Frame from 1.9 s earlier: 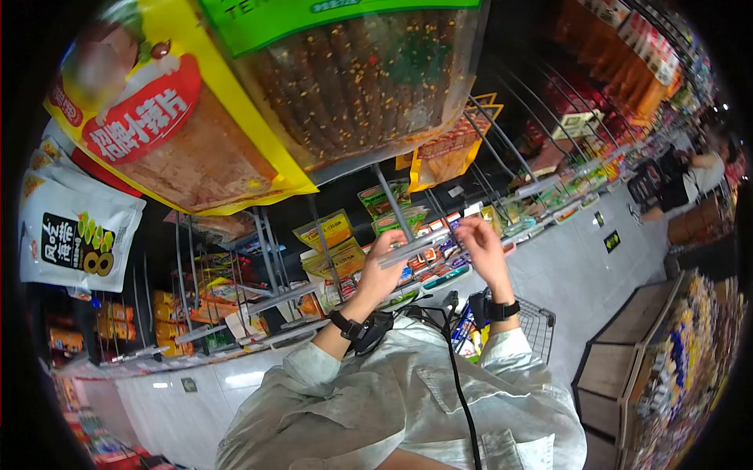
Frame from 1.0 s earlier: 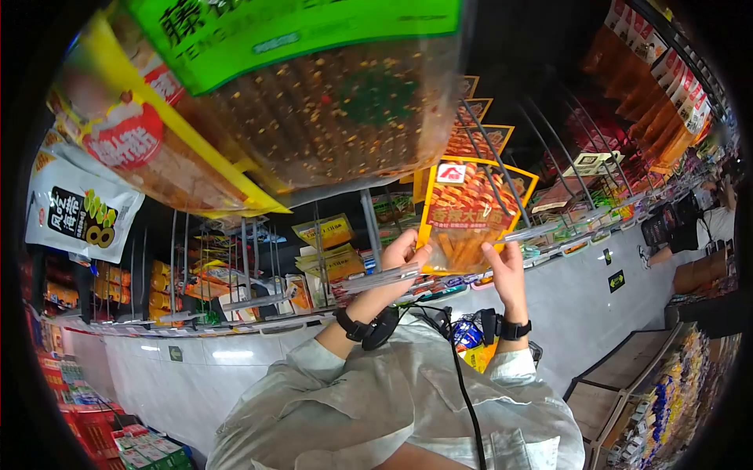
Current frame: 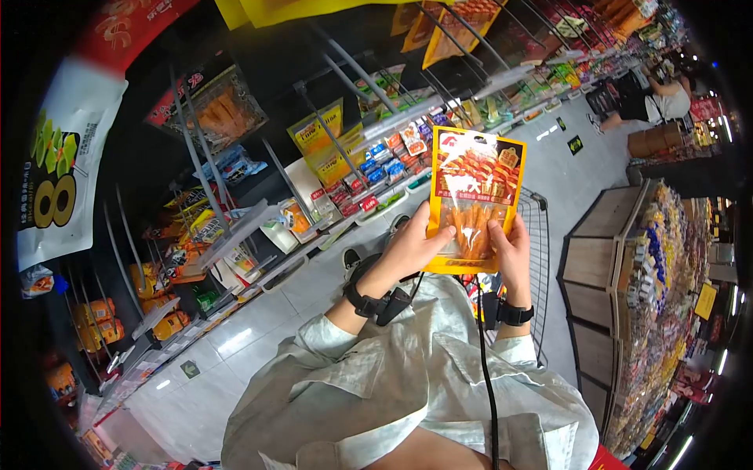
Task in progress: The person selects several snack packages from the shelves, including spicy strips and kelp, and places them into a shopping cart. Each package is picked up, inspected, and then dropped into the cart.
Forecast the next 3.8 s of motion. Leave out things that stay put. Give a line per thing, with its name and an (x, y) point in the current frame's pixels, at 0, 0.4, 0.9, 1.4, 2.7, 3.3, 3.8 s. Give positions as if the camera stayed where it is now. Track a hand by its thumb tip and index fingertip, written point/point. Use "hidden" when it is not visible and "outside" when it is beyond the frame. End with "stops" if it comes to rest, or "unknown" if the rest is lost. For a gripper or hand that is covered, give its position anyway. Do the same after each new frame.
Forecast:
orange-bordered spicy strip packet: (474, 201) (491, 220) (556, 244) (545, 280) hidden hidden hidden
left hand: (450, 231)/(447, 205) (467, 243)/(465, 217) (530, 265)/(522, 240) (529, 282)/(530, 263) (445, 197)/(443, 186) (454, 81)/(433, 65) (449, 59)/(431, 45)
right hand: (492, 221)/(494, 211) (504, 238)/(508, 226) (554, 265)/(557, 257) (565, 289)/(567, 286) (492, 187)/(490, 182) (507, 85)/(504, 77) (480, 43)/(482, 28)

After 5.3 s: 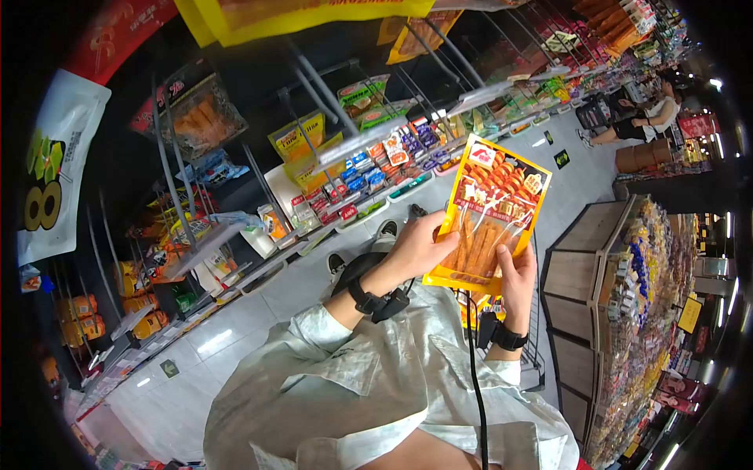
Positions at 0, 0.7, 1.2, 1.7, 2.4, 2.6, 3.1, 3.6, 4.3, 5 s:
orange-bordered spicy strip packet: (488, 216) (515, 228) (532, 264) (497, 288) stops
yellow spicy slice packet with cartoon face: (300, 14) (300, 14) (300, 14) (300, 14) (300, 14) (300, 14) (300, 14) (300, 14) outside (445, 39)
left hand: (456, 234)/(457, 223) (493, 250)/(487, 242) (517, 287)/(521, 271) (516, 290)/(518, 281) (493, 274)/(494, 263) (495, 268)/(494, 256) (477, 228)/(479, 214) unknown
right hand: (501, 247)/(506, 234) (519, 267)/(528, 248) (549, 281)/(552, 273) (524, 273)/(527, 267) (451, 278)/(458, 268) (456, 283)/(461, 273) (459, 243)/(458, 240) (500, 149)/(502, 136) (446, 41)/outside (437, 226)/(486, 156)

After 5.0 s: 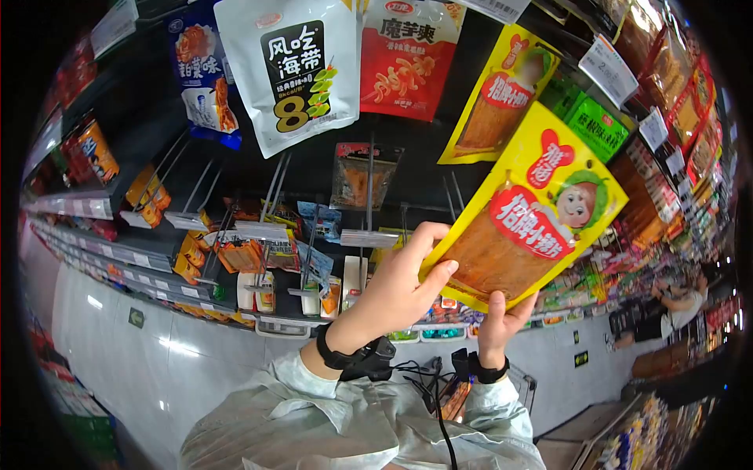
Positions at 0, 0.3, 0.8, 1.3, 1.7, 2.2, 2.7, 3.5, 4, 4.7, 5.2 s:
yellow spicy slice packet with cartoon face: (526, 214) (494, 267) (487, 370) (508, 423) (496, 427) stops
green-topped pepper spicy stick packet: (594, 132) (594, 132) (594, 132) (594, 132) (594, 132) (594, 132) (594, 132) (594, 132) (572, 145) (595, 180) (533, 297)
left hand: (452, 264)/(450, 242) (418, 303)/(418, 283) (445, 387)/(454, 369) (482, 439)/(497, 413) (481, 454)/(491, 441) outside/(500, 466) outside (516, 265)/(522, 247) (547, 196)/(533, 154) (578, 225)/(575, 195) (491, 316)/(495, 297)
right hand: (494, 294)/(527, 269) (465, 330)/(492, 311) (467, 406)/(476, 399) (493, 449)/(496, 447) (494, 458)/(510, 459) (532, 383)/(536, 380) (532, 315)/(534, 313) (612, 211)/(613, 203) (586, 193)/(592, 178) (601, 239)/(611, 217) (515, 338)/(527, 324)

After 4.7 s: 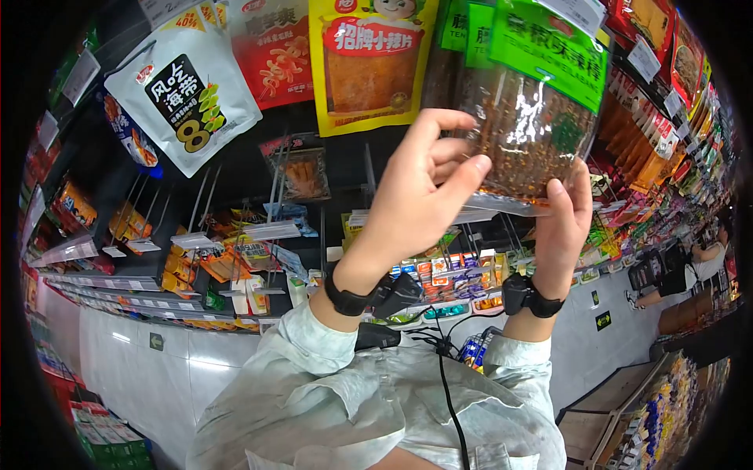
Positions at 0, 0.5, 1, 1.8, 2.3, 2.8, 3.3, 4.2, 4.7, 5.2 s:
green-topped pepper spicy stick packet: (535, 108) (508, 267) (492, 372) (507, 407) (480, 407) stops
green-topped pepper spicy stick packet: (476, 59) (476, 59) (476, 59) (476, 59) (476, 59) (476, 59) (476, 59) (520, 91) (557, 117) (542, 242)
left hand: (484, 165)/(472, 125) (425, 298)/(431, 274) (422, 373)/(428, 359) (481, 442)/(504, 422) (473, 435)/(484, 422) (418, 356)/(433, 338) (390, 267)/(397, 220) (468, 162)/(457, 123) (457, 187)/(462, 136) (424, 305)/(439, 273)
right hand: (552, 181)/(564, 150) (471, 321)/(486, 303) (456, 401)/(464, 396) (520, 445)/(535, 444) (518, 421)/(519, 416) (479, 364)/(477, 361) (482, 255)/(483, 248) (538, 170)/(549, 145) (563, 211)/(582, 177) (497, 329)/(515, 310)

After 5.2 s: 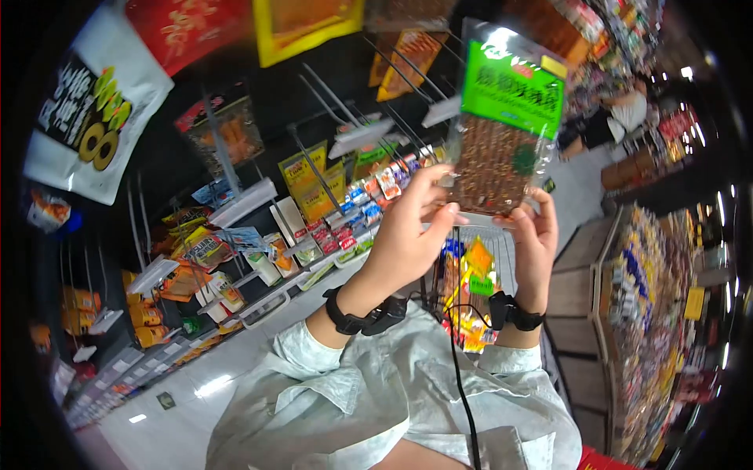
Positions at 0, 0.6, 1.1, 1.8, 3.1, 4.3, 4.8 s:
green-topped pepper spicy stick packet: (506, 123) (509, 242) (469, 286) stops
green-topped pepper spicy stick packet: (409, 14) (409, 14) (409, 14) (409, 14) (409, 14) (486, 1) (481, 120)
left hand: (453, 209)/(453, 173) (511, 284)/(513, 255) (521, 314)/(521, 288) (508, 299)/(509, 285) (457, 98)/(441, 53) (520, 84)/(498, 52) (434, 217)/(422, 188)
right hand: (517, 209)/(525, 188) (530, 284)/(535, 278) (547, 308)/(552, 302) (529, 281)/(529, 278) (491, 101)/(500, 96) (550, 85)/(535, 57) (486, 192)/(483, 180)

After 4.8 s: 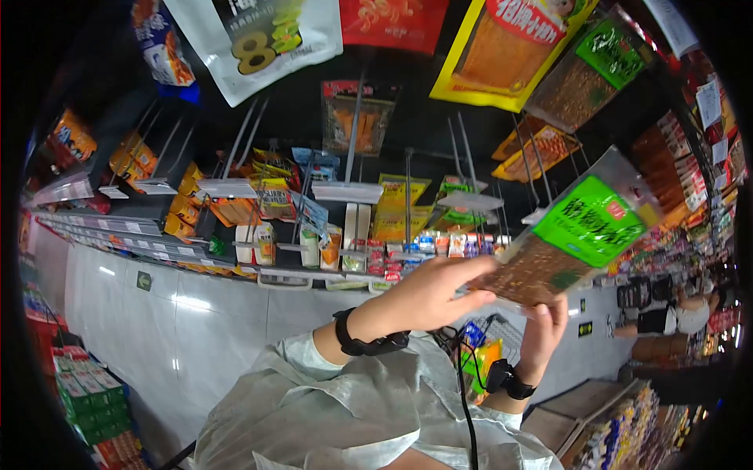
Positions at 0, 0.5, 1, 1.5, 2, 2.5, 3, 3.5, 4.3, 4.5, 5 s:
green-topped pepper spicy stick packet: (567, 241) (526, 340) (512, 386) (469, 398) (469, 398) (469, 398) hidden hidden hidden hidden hidden
blue spicy cabbage snack bag: (162, 47) (162, 47) (162, 47) (162, 47) (162, 47) (162, 47) (162, 47) (162, 47) (166, 26) (155, 33) (152, 27)
white kelp snack bag: (259, 35) (259, 35) (259, 35) (259, 35) (259, 35) (259, 35) (259, 35) (259, 35) (259, 35) (259, 35) outside
left hand: (491, 301)/(496, 272) (471, 357)/(474, 345) (497, 410)/(512, 397) (497, 433)/(512, 419) (462, 421)/(473, 406) (344, 400)/(352, 382) (266, 345)/(269, 326) (173, 186)/(175, 167) (148, 105)/(139, 85) (144, 110)/(145, 87) (198, 108)/(199, 64)
right hand: (539, 305)/(543, 294) (507, 384)/(509, 380) (513, 431)/(518, 426) (524, 455)/(534, 450) (512, 427)/(519, 417) (424, 405)/(429, 391) (297, 334)/(294, 317) (257, 214)/(254, 202) (171, 152)/(180, 97) (172, 151)/(177, 104) (213, 82)/(280, 15)

